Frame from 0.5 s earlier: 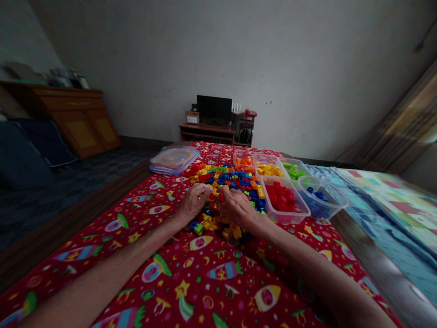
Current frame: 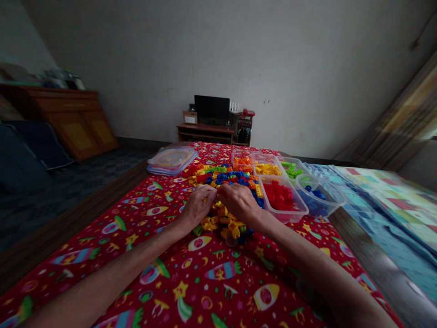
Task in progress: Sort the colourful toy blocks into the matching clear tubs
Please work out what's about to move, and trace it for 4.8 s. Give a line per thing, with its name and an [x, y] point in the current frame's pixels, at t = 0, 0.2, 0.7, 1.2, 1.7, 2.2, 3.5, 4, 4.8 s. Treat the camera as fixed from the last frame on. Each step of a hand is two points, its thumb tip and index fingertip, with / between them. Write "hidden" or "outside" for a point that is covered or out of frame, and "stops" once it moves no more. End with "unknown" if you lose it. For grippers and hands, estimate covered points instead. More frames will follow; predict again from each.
small yellow block: hidden hidden hidden hidden [214, 202] [227, 193] [258, 175] hidden hidden
left hand: [216, 191]/[218, 199] [216, 191]/[218, 198] [223, 214]/[226, 204] [216, 200]/[219, 190] [210, 197]/[215, 185] [220, 196]/[219, 180] [237, 234]/[246, 225] [210, 193]/[212, 183] [206, 188]/[208, 180]
right hand: [222, 194]/[223, 195] [252, 174]/[251, 174] [264, 172]/[265, 175] [228, 202]/[226, 204] [222, 205]/[222, 206] [221, 198]/[221, 194] [252, 170]/[250, 176] [230, 192]/[228, 195] [225, 203]/[219, 203]

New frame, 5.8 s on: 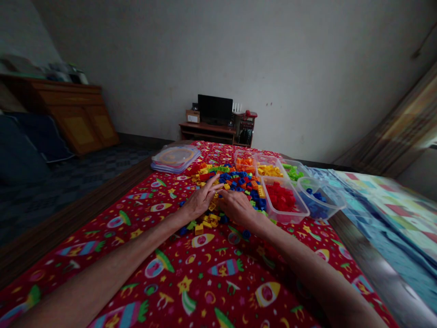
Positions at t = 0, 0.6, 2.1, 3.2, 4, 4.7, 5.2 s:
left hand: [219, 191]/[220, 175] [221, 193]/[218, 175] [214, 192]/[219, 181] [215, 192]/[220, 183] stops
right hand: [220, 203]/[219, 197] [220, 200]/[217, 194] [247, 206]/[242, 204] [263, 180]/[258, 179] [247, 182]/[245, 188] [233, 197]/[228, 192] [229, 200]/[222, 195]

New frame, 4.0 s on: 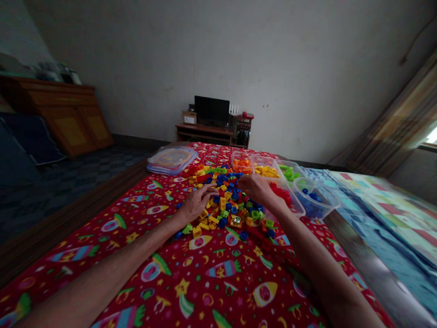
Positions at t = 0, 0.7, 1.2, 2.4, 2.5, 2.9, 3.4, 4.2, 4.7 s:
left hand: [213, 193]/[218, 186] [214, 193]/[218, 186] [214, 193]/[218, 187] [193, 181]/[199, 172] [192, 183]/[198, 175] [205, 191]/[208, 186] [214, 193]/[216, 192] [214, 201]/[213, 198] [217, 197]/[218, 194]
right hand: [244, 183]/[242, 189] [230, 198]/[226, 193] [226, 201]/[220, 196] [189, 248]/[185, 241] [197, 231]/[196, 227] [236, 196]/[228, 191] [227, 203]/[225, 202] [226, 201]/[224, 202] [223, 203]/[223, 198]

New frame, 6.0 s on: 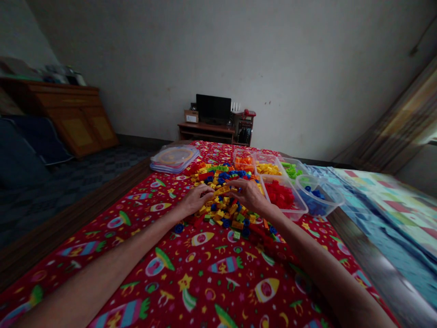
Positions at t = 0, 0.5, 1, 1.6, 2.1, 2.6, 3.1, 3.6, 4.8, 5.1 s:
handful of yellow blocks: [233, 190] [234, 191] [261, 163] hidden hidden hidden hidden hidden hidden hidden
handful of yellow blocks: hidden hidden hidden hidden hidden [226, 192] [218, 197] [218, 195] [262, 159] hidden
left hand: [215, 193]/[214, 196] [214, 192]/[212, 197] [210, 194]/[213, 197] [210, 195]/[213, 198] [217, 199]/[219, 198] [216, 194]/[216, 193] [215, 192]/[208, 198] [207, 183]/[211, 198] [209, 185]/[212, 199] [209, 185]/[211, 199]
right hand: [227, 193]/[223, 187] [229, 193]/[224, 186] [260, 165]/[258, 162] [244, 172]/[239, 175] [229, 201]/[224, 202] [225, 195]/[222, 194] [214, 204]/[212, 195] [215, 199]/[212, 201] [256, 163]/[255, 160] [262, 161]/[262, 156]

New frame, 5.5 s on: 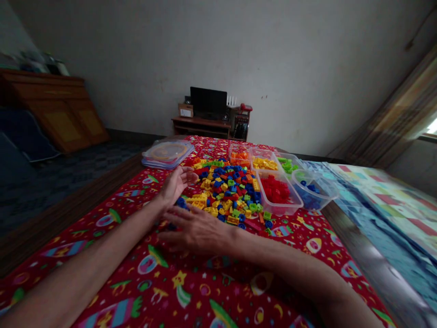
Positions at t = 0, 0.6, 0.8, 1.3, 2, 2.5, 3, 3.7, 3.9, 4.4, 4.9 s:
long yellow block: hidden hidden hidden [202, 193] [205, 188] [207, 192] [209, 187] [252, 166] [262, 162] hidden hidden
left hand: [183, 165]/[191, 171] [203, 185]/[204, 187] [204, 193]/[205, 188] [200, 196]/[195, 195] [204, 188]/[208, 179] [207, 187]/[212, 185] [204, 183]/[208, 181] [205, 186]/[208, 185] [204, 185]/[207, 185] [190, 204]/[194, 189] [208, 205]/[213, 194]
right hand: [172, 243]/[163, 235] [212, 193]/[212, 192] [228, 182]/[225, 185] [227, 186]/[226, 190] [221, 190]/[211, 179] [219, 194]/[213, 190] [220, 190]/[223, 194] unknown

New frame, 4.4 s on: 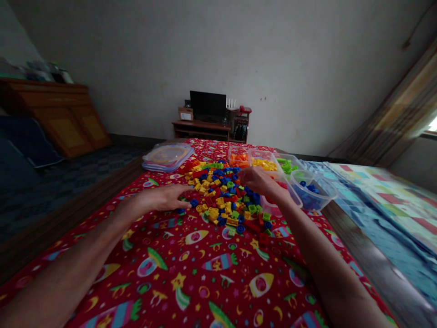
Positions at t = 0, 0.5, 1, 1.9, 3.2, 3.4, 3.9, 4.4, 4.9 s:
handful of yellow blocks: hidden hidden hidden [213, 201] [222, 191] [220, 193] [228, 185] hidden hidden
left hand: [190, 206]/[194, 192] [208, 207]/[212, 196] [209, 201]/[211, 200] [210, 201]/[211, 202] [216, 194]/[214, 194] [218, 193]/[214, 191] [210, 186]/[209, 189] [202, 185]/[207, 187] [199, 189]/[203, 183]
right hand: [244, 179]/[239, 182] [228, 197]/[226, 197] [227, 192]/[226, 197] [218, 201]/[217, 201] [224, 188]/[217, 190] [216, 188]/[216, 193] [225, 185]/[225, 183] [260, 153]/[262, 150] [240, 182]/[234, 184]

